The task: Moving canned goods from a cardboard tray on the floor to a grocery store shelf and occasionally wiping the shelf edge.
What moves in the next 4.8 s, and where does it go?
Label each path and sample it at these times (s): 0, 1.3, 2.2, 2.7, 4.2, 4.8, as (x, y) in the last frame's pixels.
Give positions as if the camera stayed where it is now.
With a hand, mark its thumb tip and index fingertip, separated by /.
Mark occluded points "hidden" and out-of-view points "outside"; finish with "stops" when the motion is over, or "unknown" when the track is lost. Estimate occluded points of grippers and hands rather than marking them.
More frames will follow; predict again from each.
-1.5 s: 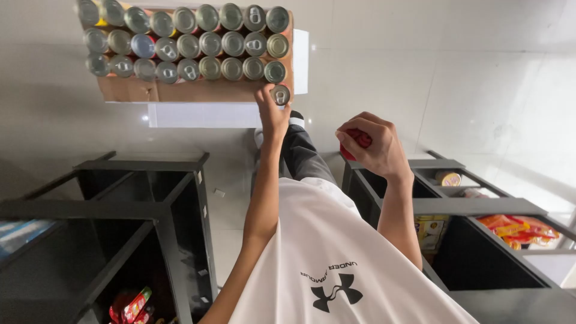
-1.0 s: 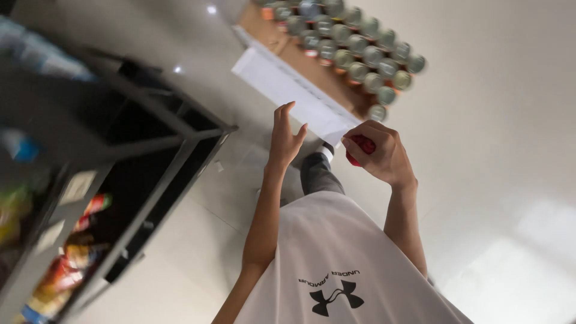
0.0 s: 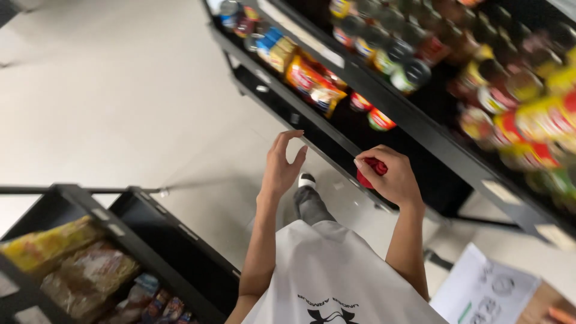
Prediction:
red cloth: (371, 172) outside (247, 9) (297, 140) outside outside
orange-label can: hidden outside outside (310, 17) outside outside
left hand: (305, 148)/(300, 132) outside outside (317, 66)/(329, 43) outside outside
right hand: (358, 161)/(360, 158) outside (241, 2)/outside (299, 130)/(305, 129) outside outside

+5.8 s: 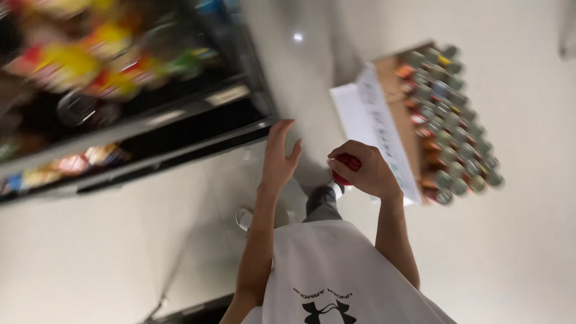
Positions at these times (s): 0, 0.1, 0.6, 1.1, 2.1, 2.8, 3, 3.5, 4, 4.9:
red cloth: (346, 167) (304, 172) (95, 293) outside outside outside outside outside outside outside
orange-label can: hidden hidden hidden hidden outside outside outside outside outside (401, 219)
left hand: (301, 142)/(294, 121) (259, 152)/(248, 134) (49, 305)/(28, 302) outside outside outside outside outside outside (405, 226)/(413, 204)
right hand: (331, 163)/(334, 157) (289, 170)/(290, 164) (82, 310)/(85, 297) outside outside outside outside outside outside outside

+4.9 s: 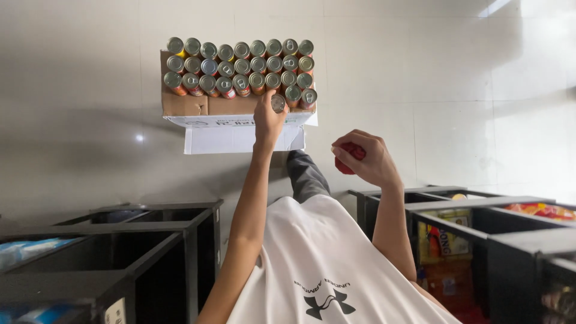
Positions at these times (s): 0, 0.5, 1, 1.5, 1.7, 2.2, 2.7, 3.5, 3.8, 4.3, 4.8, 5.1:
red cloth: (348, 157) (315, 124) (276, 131) (206, 210) (175, 279) outside outside outside outside outside outside outside
orange-label can: (278, 103) (269, 130) (265, 141) stops
left hand: (285, 104)/(273, 90) (274, 134)/(263, 120) (257, 140)/(229, 130) (186, 235)/(150, 245) outside outside outside outside outside outside outside outside
right hand: (334, 149)/(337, 147) (302, 123)/(303, 117) (263, 136)/(260, 127) (197, 225)/(191, 217) (169, 300)/(165, 291) outside outside outside outside outside outside outside

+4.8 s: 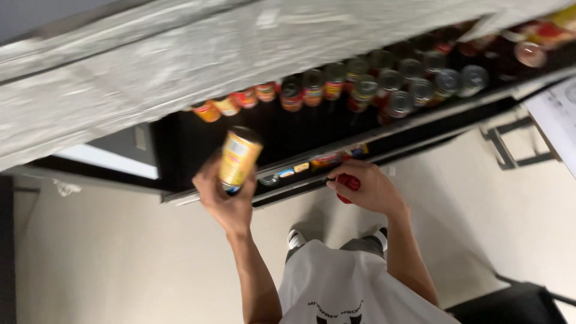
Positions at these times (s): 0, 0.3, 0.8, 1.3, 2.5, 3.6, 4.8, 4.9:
red cloth: (347, 187) (456, 202) outside outside outside outside (488, 273) (450, 291)
yellow-label can: (239, 158) (424, 151) outside outside outside outside stops
left hand: (251, 169)/(224, 156) (421, 172)/(406, 139) outside outside outside outside (431, 309)/(403, 312) outside
right hand: (331, 186)/(332, 177) (444, 195)/(443, 186) outside outside outside outside (473, 283)/(462, 271) (437, 303)/(427, 291)

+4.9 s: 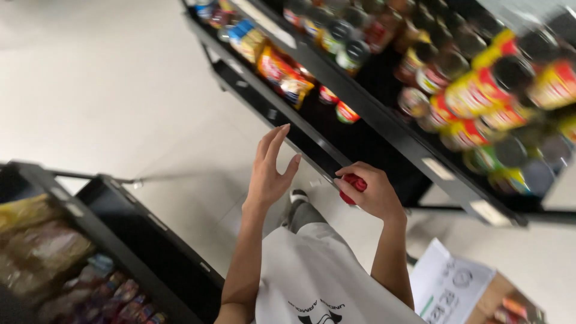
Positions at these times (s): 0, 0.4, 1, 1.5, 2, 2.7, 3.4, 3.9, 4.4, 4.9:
red cloth: (352, 188) (270, 117) outside outside outside (246, 54) (229, 246) (234, 299) (276, 297) (306, 299)
orange and red label can: hidden hidden outside outside outside outside (288, 175) (308, 258) (350, 251) (352, 256)
left hand: (298, 157)/(287, 125) (214, 106)/(194, 80) outside outside outside outside (277, 190)/(307, 182) (292, 263)/(325, 267) (334, 258)/(365, 259) (340, 262)/(362, 259)
right hand: (337, 182)/(340, 175) (255, 117)/(258, 111) outside outside outside (246, 43)/(255, 45) (240, 233)/(249, 239) (248, 289)/(257, 296) (290, 285)/(296, 292) (315, 286)/(321, 294)

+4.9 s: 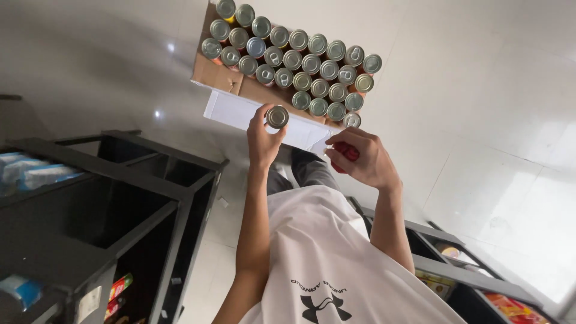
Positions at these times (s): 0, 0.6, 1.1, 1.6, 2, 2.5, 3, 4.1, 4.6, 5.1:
red cloth: (344, 156) (343, 154) (338, 148) (309, 152) (209, 209) outside outside outside outside outside
left hand: (287, 124)/(274, 105) (285, 127)/(270, 111) (282, 129)/(271, 110) (259, 133)/(238, 121) (162, 235)/(125, 236) outside outside outside outside outside
right hand: (329, 152)/(332, 143) (329, 151)/(331, 143) (322, 146)/(324, 139) (290, 155)/(291, 145) (197, 224)/(191, 215) outside outside outside outside outside

